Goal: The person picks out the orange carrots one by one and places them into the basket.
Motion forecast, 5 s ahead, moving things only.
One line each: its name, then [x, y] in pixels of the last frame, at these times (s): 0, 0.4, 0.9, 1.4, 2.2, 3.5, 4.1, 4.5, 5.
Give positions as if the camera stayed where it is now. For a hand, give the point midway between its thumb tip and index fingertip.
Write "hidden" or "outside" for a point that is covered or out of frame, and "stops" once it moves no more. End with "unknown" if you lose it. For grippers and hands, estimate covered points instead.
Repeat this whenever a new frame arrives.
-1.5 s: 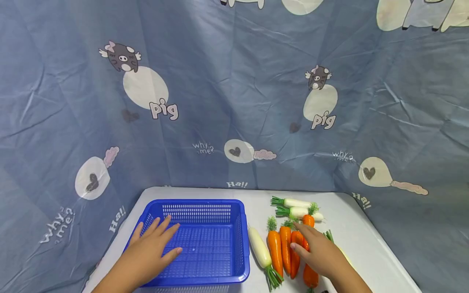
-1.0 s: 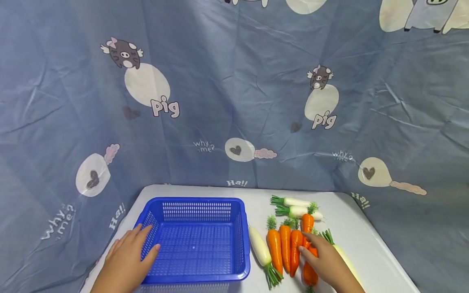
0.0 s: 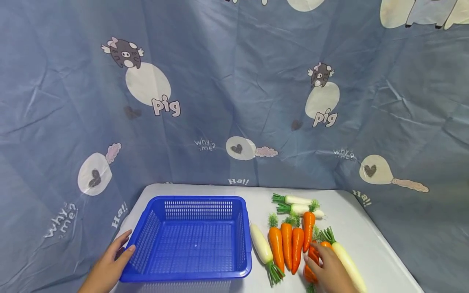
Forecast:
orange carrot with green top: [311, 263] [311, 263] [311, 263] [312, 262] [315, 259] [300, 240] [290, 236] [284, 232] [277, 231]
right hand: [301, 250] [307, 252] [304, 259] [301, 263] [307, 263] [300, 246] [296, 241] [292, 235] [287, 233]

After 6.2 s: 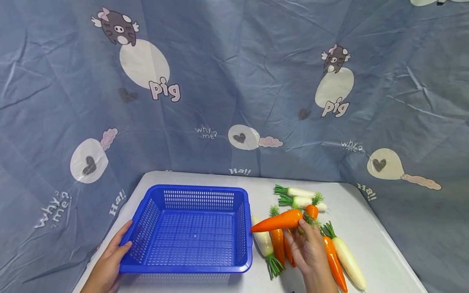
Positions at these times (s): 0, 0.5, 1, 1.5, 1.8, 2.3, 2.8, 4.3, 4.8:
orange carrot with green top: [278, 222] [274, 222] [268, 226] [260, 228] [253, 227] [246, 223] [236, 222] [201, 220] [191, 220]
right hand: [296, 215] [288, 211] [278, 208] [269, 205] [262, 206] [249, 204] [237, 202] [198, 201] [187, 201]

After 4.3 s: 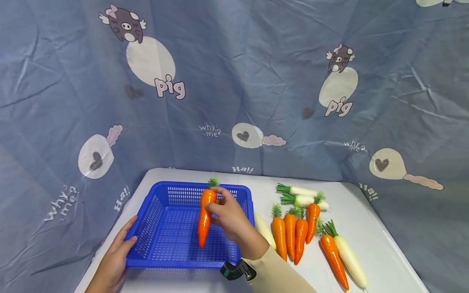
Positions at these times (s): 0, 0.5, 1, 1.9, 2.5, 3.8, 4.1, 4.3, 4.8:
orange carrot with green top: [205, 216] [195, 216] [184, 215] [171, 220] [171, 223] [165, 235] stops
right hand: [202, 198] [192, 198] [181, 198] [169, 204] [171, 204] [176, 205] [184, 204] [186, 204] [197, 206]

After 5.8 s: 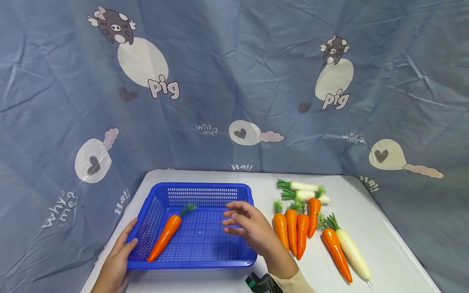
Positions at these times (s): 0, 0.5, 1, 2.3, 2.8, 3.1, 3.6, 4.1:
right hand: [223, 210] [239, 214] [258, 221] [294, 240] [318, 239] [325, 242] stops

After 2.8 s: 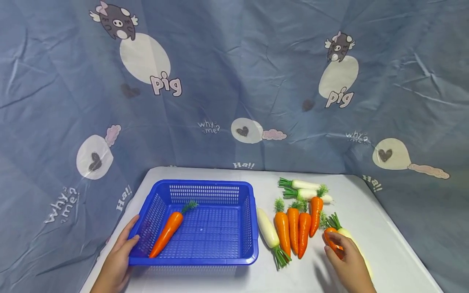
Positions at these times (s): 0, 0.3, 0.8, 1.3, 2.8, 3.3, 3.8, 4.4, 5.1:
orange carrot with green top: [338, 251] [338, 251] [338, 251] [338, 252] [335, 252] [331, 247] [329, 239] [316, 236] [302, 233]
right hand: [320, 239] [327, 241] [329, 243] [325, 243] [326, 242] [325, 239] [324, 230] [312, 228] [298, 224]

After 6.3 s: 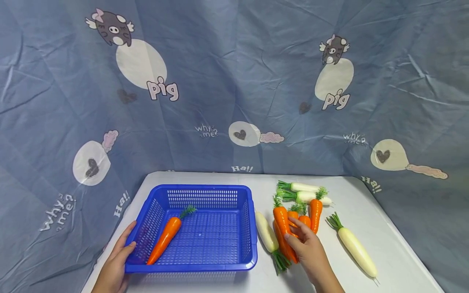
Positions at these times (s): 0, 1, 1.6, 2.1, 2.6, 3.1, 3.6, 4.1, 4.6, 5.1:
orange carrot with green top: [284, 232] [271, 234] [261, 234] [251, 234] [243, 231] [237, 228] [233, 224] [226, 223] [222, 222] [213, 221]
right hand: [280, 225] [265, 227] [256, 227] [246, 227] [239, 223] [231, 220] [228, 217] [221, 215] [216, 215] [207, 215]

